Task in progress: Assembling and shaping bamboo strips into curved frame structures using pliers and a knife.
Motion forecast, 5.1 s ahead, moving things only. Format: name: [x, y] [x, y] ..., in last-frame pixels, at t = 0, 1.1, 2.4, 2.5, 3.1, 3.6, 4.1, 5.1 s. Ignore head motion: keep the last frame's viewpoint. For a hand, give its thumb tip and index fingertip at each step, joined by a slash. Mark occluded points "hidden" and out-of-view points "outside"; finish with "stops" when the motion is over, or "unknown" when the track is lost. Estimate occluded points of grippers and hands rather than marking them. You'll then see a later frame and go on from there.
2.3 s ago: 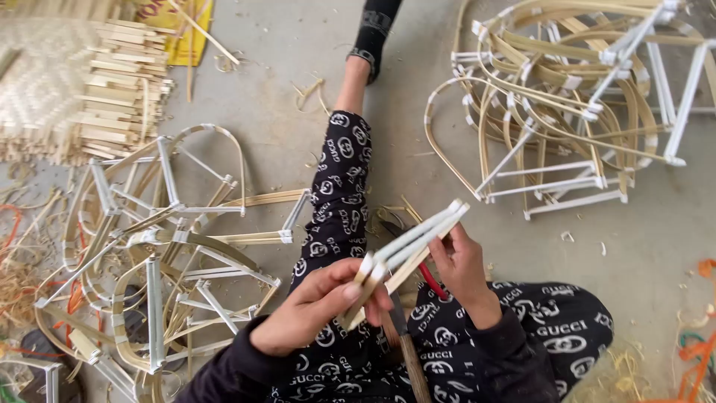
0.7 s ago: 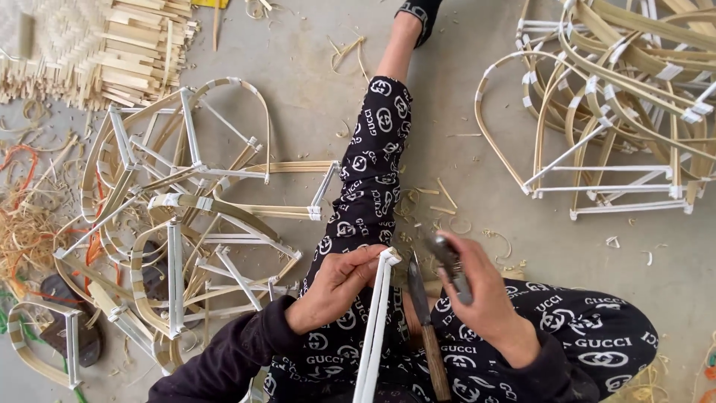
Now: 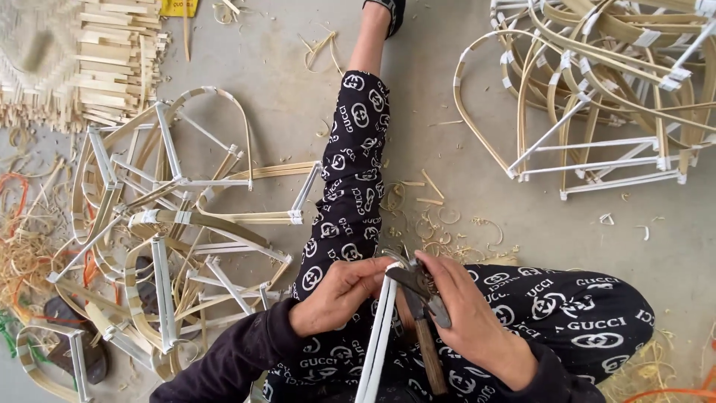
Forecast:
D-shaped bamboo frame with white crossbars: [378, 336] [372, 324] [559, 18] [506, 31] [472, 45] stops
D-shaped bamboo frame with white crossbars: [257, 194] [257, 194] [255, 191] [241, 199] [391, 201] [432, 208] [379, 210] [278, 277]
red-handled pruning shears: [423, 289] [427, 261] [425, 207] [425, 207] [425, 207] [425, 207] [425, 207] [443, 202]
left hand: [383, 276]/[402, 262] [368, 254]/[386, 237] [267, 206]/[261, 187] [268, 212]/[260, 191] [331, 264]/[360, 233] [346, 261]/[364, 235] [292, 170]/[296, 149] [327, 204]/[343, 197]
right hand: [428, 309]/[422, 251] [417, 262]/[423, 238] [484, 195]/[472, 180] [448, 209]/[436, 195] [421, 227]/[412, 207] [433, 225]/[431, 212] [423, 266]/[433, 247] [453, 226]/[464, 197]

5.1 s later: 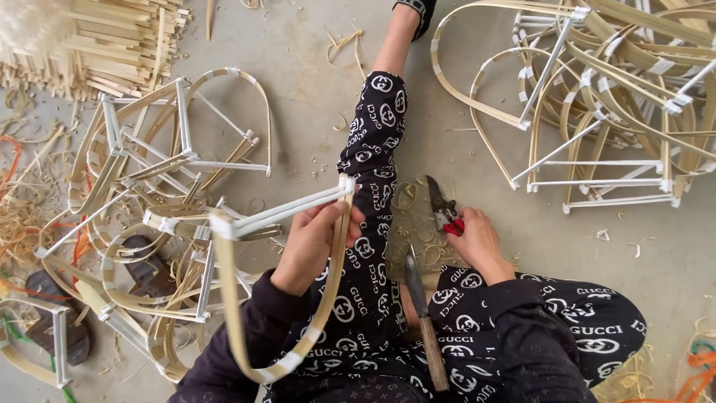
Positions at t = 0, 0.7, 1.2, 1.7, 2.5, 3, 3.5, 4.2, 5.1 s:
D-shaped bamboo frame with white crossbars: [285, 274] [332, 299] [336, 331] [383, 329] [335, 335] [260, 364] [248, 363] [255, 271] [303, 339]
red-handled pruning shears: [445, 213] [428, 219] [459, 233] [452, 251] [381, 264] [281, 284] [279, 276] [330, 228] [460, 250]
left hand: [340, 204]/[356, 199] [421, 272]/[417, 246] [415, 300]/[416, 281] [383, 265]/[396, 246] [344, 270]/[361, 254] [270, 296]/[290, 279] [261, 287]/[282, 269] [182, 270]/[174, 221] [305, 266]/[316, 248]
right hand: [450, 237]/[463, 209] [421, 250]/[419, 231] [454, 264]/[426, 225] [439, 250]/[444, 232] [388, 297]/[383, 238] [322, 296]/[292, 248] [317, 275]/[299, 253] [330, 248]/[318, 226] [427, 235]/[449, 208]

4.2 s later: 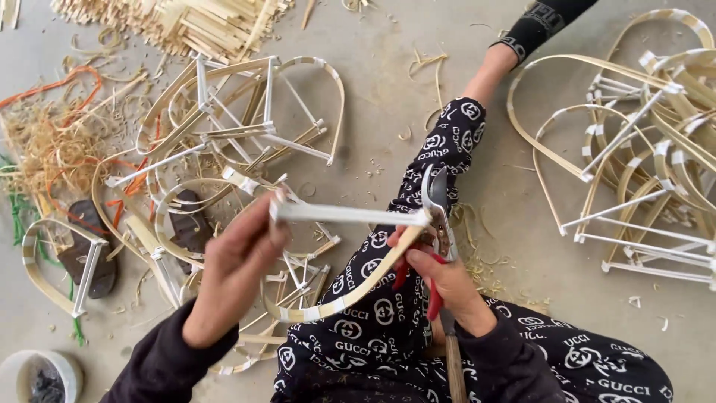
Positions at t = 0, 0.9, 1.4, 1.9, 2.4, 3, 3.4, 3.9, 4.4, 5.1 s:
D-shaped bamboo frame with white crossbars: [341, 257] [368, 332] [346, 335] [326, 345] [309, 343] [367, 279] [402, 209] [415, 223] [406, 219] [497, 249]
red-handled pruning shears: [434, 237] [571, 286] [403, 273] [369, 279] [387, 261] [529, 244] [541, 247] stops
wooden-handled knife: [452, 347] [452, 347] [452, 347] [452, 347] [452, 347] [452, 347] [478, 334] [482, 323] [494, 333] [650, 335]
left hand: [284, 240]/[283, 192] [380, 264]/[394, 250] [352, 267]/[367, 252] [339, 272]/[357, 259] [341, 277]/[358, 264] [334, 199]/[345, 181] [349, 195]/[346, 154] [390, 230]/[379, 173] [356, 192]/[349, 169] [383, 238]/[395, 212]
right hand: [412, 254]/[398, 229] [518, 267]/[547, 247] [408, 292]/[407, 246] [378, 290]/[378, 245] [387, 262]/[395, 253] [501, 249]/[546, 224] [441, 292]/[454, 263] [449, 294]/[485, 243] [459, 269]/[452, 260] [488, 258]/[478, 263]

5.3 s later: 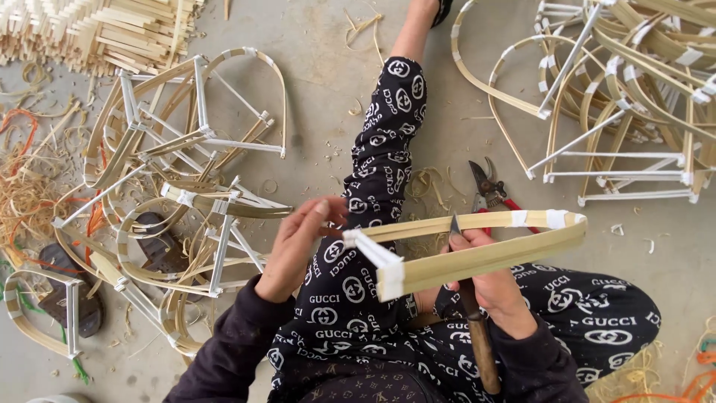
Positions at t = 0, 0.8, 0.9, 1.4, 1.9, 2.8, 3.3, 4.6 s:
D-shaped bamboo frame with white crossbars: [464, 249] [467, 316] [486, 325] [496, 360] [481, 366] [465, 373] [518, 363] [478, 375]
wooden-handled knife: hidden [426, 310] [425, 315] [412, 326] [423, 320] [427, 317] [384, 335] [391, 343]
left hand: [320, 206]/[340, 201] [400, 286]/[419, 281] [402, 291]/[420, 289] [398, 291]/[415, 303] [377, 302]/[392, 314] [362, 317]/[373, 331] [397, 308]/[413, 323] [359, 330]/[371, 344]
right hand: [461, 238]/[450, 238] [409, 334]/[405, 305] [406, 338]/[400, 316] [394, 350]/[407, 296] [416, 344]/[414, 312] [426, 346]/[419, 329] [397, 362]/[406, 312] [397, 371]/[389, 354]

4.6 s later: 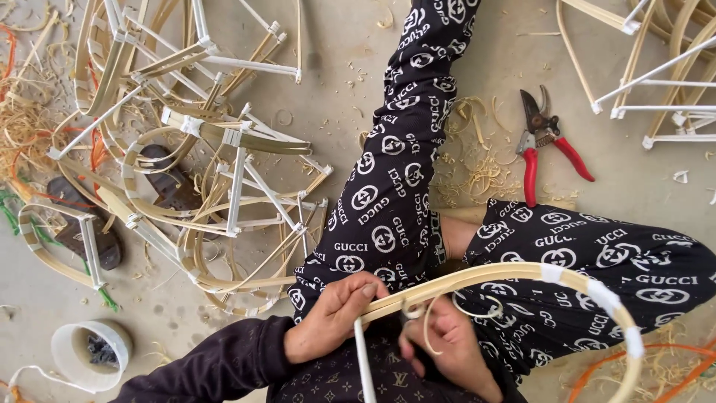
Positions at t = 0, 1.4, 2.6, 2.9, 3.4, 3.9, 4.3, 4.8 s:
D-shaped bamboo frame with white crossbars: [498, 336] [392, 360] [379, 341] [371, 341] [369, 320] [376, 307] [385, 288] [372, 196]
wooden-handled knife: [409, 313] [400, 329] [378, 323] [401, 333] [443, 350] [491, 371] [470, 303] [445, 219]
left hand: [370, 287]/[383, 301] [338, 342]/[360, 339] [357, 316]/[375, 310] [349, 325]/[366, 314] [376, 287]/[395, 274] [391, 269]/[403, 262] [398, 255]/[411, 241] [421, 205]/[440, 191]
right hand: [410, 327]/[401, 309] [402, 334]/[398, 325] [386, 318]/[378, 300] [380, 323]/[368, 314] [401, 323]/[420, 271] [437, 287]/[417, 275] [418, 276]/[427, 234] [436, 218]/[441, 183]

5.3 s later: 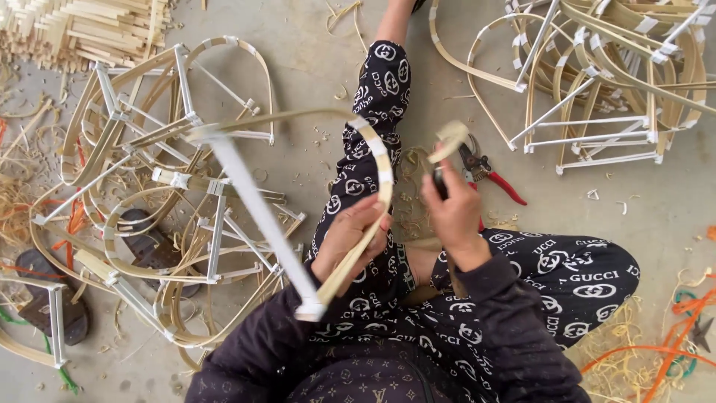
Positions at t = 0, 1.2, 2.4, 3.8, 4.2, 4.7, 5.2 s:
D-shaped bamboo frame with white crossbars: [313, 196] [425, 246] [422, 269] [423, 324] [425, 332] [422, 339] [409, 332]
wooden-handled knife: [447, 229] [495, 306] [419, 360] [391, 314] [393, 310] [383, 318] [393, 317]
left hand: [377, 203]/[390, 192] [345, 239]/[371, 233] [376, 279]/[389, 285] [359, 314]/[371, 316] [352, 311]/[361, 314] [352, 321]/[361, 322] [369, 306]/[382, 305]
right hand: [425, 176]/[439, 149] [489, 227]/[480, 258] [392, 304]/[383, 291] [383, 320]/[379, 297] [387, 314]/[388, 299] [386, 320]/[378, 307] [387, 317]/[384, 300]

